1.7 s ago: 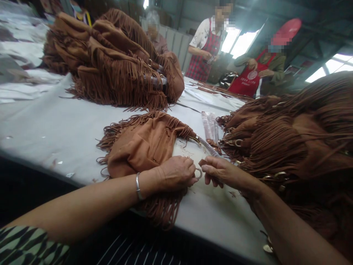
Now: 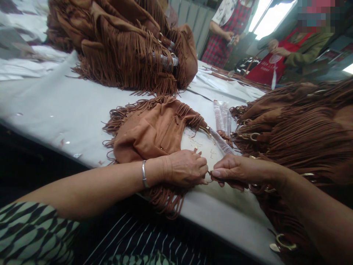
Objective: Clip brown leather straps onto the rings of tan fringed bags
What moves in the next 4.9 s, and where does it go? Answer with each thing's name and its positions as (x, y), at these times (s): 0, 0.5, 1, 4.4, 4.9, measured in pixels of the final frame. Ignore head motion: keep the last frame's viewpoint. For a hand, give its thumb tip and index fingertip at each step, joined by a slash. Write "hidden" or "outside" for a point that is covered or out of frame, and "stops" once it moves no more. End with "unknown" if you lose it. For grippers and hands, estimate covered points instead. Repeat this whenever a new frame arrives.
tan fringed bag: (149, 134) (149, 133) (150, 134) (154, 27) (154, 27)
brown leather strap in plastic sleeve: (224, 147) (224, 155) (228, 152) hidden hidden
left hand: (208, 183)/(202, 171) (208, 179)/(199, 166) (200, 182)/(205, 157) (162, 112)/(161, 117) (161, 58)/(169, 72)
right hand: (210, 175)/(224, 187) (209, 174)/(214, 187) (211, 185)/(216, 194) unknown

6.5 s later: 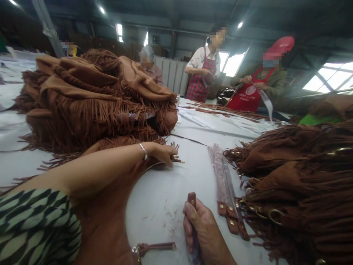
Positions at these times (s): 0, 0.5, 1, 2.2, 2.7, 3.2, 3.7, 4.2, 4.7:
tan fringed bag: (108, 195) (57, 226) (50, 239) (46, 237) (46, 236) (49, 232) (49, 227) (48, 230) (48, 227)
brown leather strap in plastic sleeve: (195, 250) outside outside outside outside outside outside outside outside
left hand: (171, 168)/(172, 162) (179, 196)/(179, 195) (176, 195)/(177, 180) (175, 223)/(177, 208) (175, 223)/(178, 208) (171, 227)/(184, 192) (169, 245)/(177, 226) (165, 228)/(175, 205) (165, 231)/(172, 221)
right hand: (185, 200)/(185, 211) (199, 201)/(196, 205) (188, 208)/(190, 215) (183, 218)/(183, 221) (184, 221)/(185, 229) (181, 215)/(187, 222) (178, 225)/(189, 231) (173, 224)/(180, 230) (176, 221)/(181, 231)

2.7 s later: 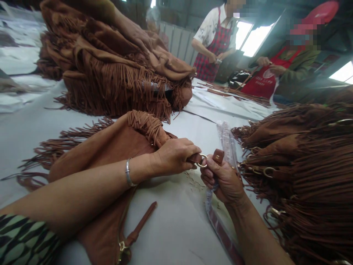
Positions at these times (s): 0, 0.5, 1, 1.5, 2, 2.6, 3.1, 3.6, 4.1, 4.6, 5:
brown leather strap in plastic sleeve: (213, 215) (216, 219) (214, 219) (210, 223) (209, 222) (207, 221) (204, 222) (214, 220) (204, 222) (220, 221) (219, 218)
left hand: (196, 164)/(198, 156) (192, 168)/(204, 145) (192, 176)/(197, 167) (188, 168)/(196, 154) (188, 169)/(193, 164) (186, 166)/(191, 161) (192, 178)/(194, 162) (195, 180)/(189, 166) (194, 173)/(191, 162) (194, 175)/(199, 164) (195, 179)/(193, 168)
right hand: (207, 158)/(206, 165) (204, 156)/(206, 163) (201, 162)/(206, 170) (198, 160)/(200, 168) (199, 160)/(200, 169) (197, 160)/(197, 168) (199, 157)/(199, 164) (213, 157)/(202, 166) (199, 160)/(200, 167) (216, 156)/(209, 171) (206, 164)/(204, 170)

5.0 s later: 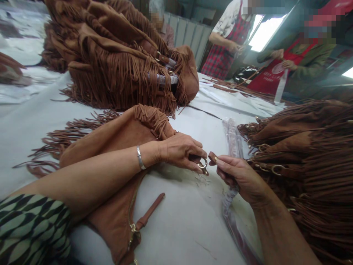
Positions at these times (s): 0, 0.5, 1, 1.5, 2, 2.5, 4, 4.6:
brown leather strap in plastic sleeve: (227, 212) (227, 211) (227, 211) (227, 211) (227, 212) (226, 215) (224, 220) (229, 207)
left hand: (203, 173)/(200, 163) (205, 169)/(210, 157) (204, 169)/(208, 159) (205, 173)/(213, 161) (205, 177)/(212, 165) (204, 177)/(207, 165) (203, 165)/(196, 157) (192, 155)/(200, 145)
right hand: (214, 159)/(212, 165) (216, 158)/(213, 164) (214, 159)/(209, 163) (216, 158)/(219, 168) (217, 162)/(214, 169) (215, 168)/(212, 177) (209, 165)/(206, 178) (217, 153)/(212, 160)

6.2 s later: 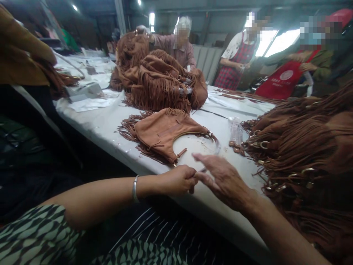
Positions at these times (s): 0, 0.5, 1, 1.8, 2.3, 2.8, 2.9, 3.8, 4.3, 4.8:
tan fringed bag: (163, 131) (163, 131) (163, 131) (177, 127) (183, 129) (183, 129) (183, 129) (176, 132) stops
brown leather strap in plastic sleeve: (215, 155) (212, 156) (209, 151) (223, 139) (225, 140) (224, 139) (225, 139) (232, 147) (225, 148) (225, 150)
left hand: (200, 183)/(193, 191) (187, 174)/(182, 175) (181, 163)/(179, 163) (203, 142)/(199, 147) (207, 148)/(200, 151) (208, 148)/(201, 150) (208, 147)/(201, 150) (211, 157)/(202, 152) (208, 162)/(202, 156) (207, 162)/(203, 157)
right hand: (199, 169)/(197, 154) (187, 171)/(185, 177) (185, 165)/(183, 165) (218, 142)/(215, 147) (215, 141)/(214, 148) (214, 144)/(213, 150) (214, 144)/(214, 149) (218, 153)/(219, 161) (210, 163)/(217, 171) (210, 164)/(218, 173)

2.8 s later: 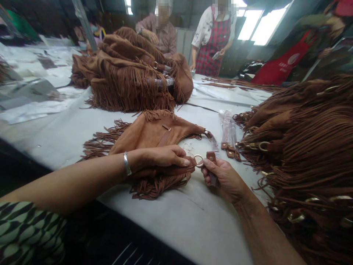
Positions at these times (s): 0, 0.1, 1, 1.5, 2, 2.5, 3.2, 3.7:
tan fringed bag: (153, 141) (153, 141) (145, 144) (143, 144) (143, 143) (143, 141) (145, 142) (147, 140)
brown leather strap in plastic sleeve: (214, 149) (216, 149) (226, 162) (217, 164) (216, 166) (215, 163) (208, 158) (209, 160)
left hand: (192, 165)/(184, 168) (193, 164)/(184, 167) (198, 175)/(186, 168) (196, 182)/(187, 173) (194, 182)/(188, 175) (193, 186)/(188, 177) (193, 179)/(187, 172) (193, 195)/(189, 183)
right hand: (201, 158)/(200, 164) (201, 159)/(201, 163) (207, 173)/(210, 183) (196, 190)/(207, 200) (196, 190)/(208, 200) (196, 190)/(210, 200) (195, 173)/(202, 183) (194, 182)/(200, 190)

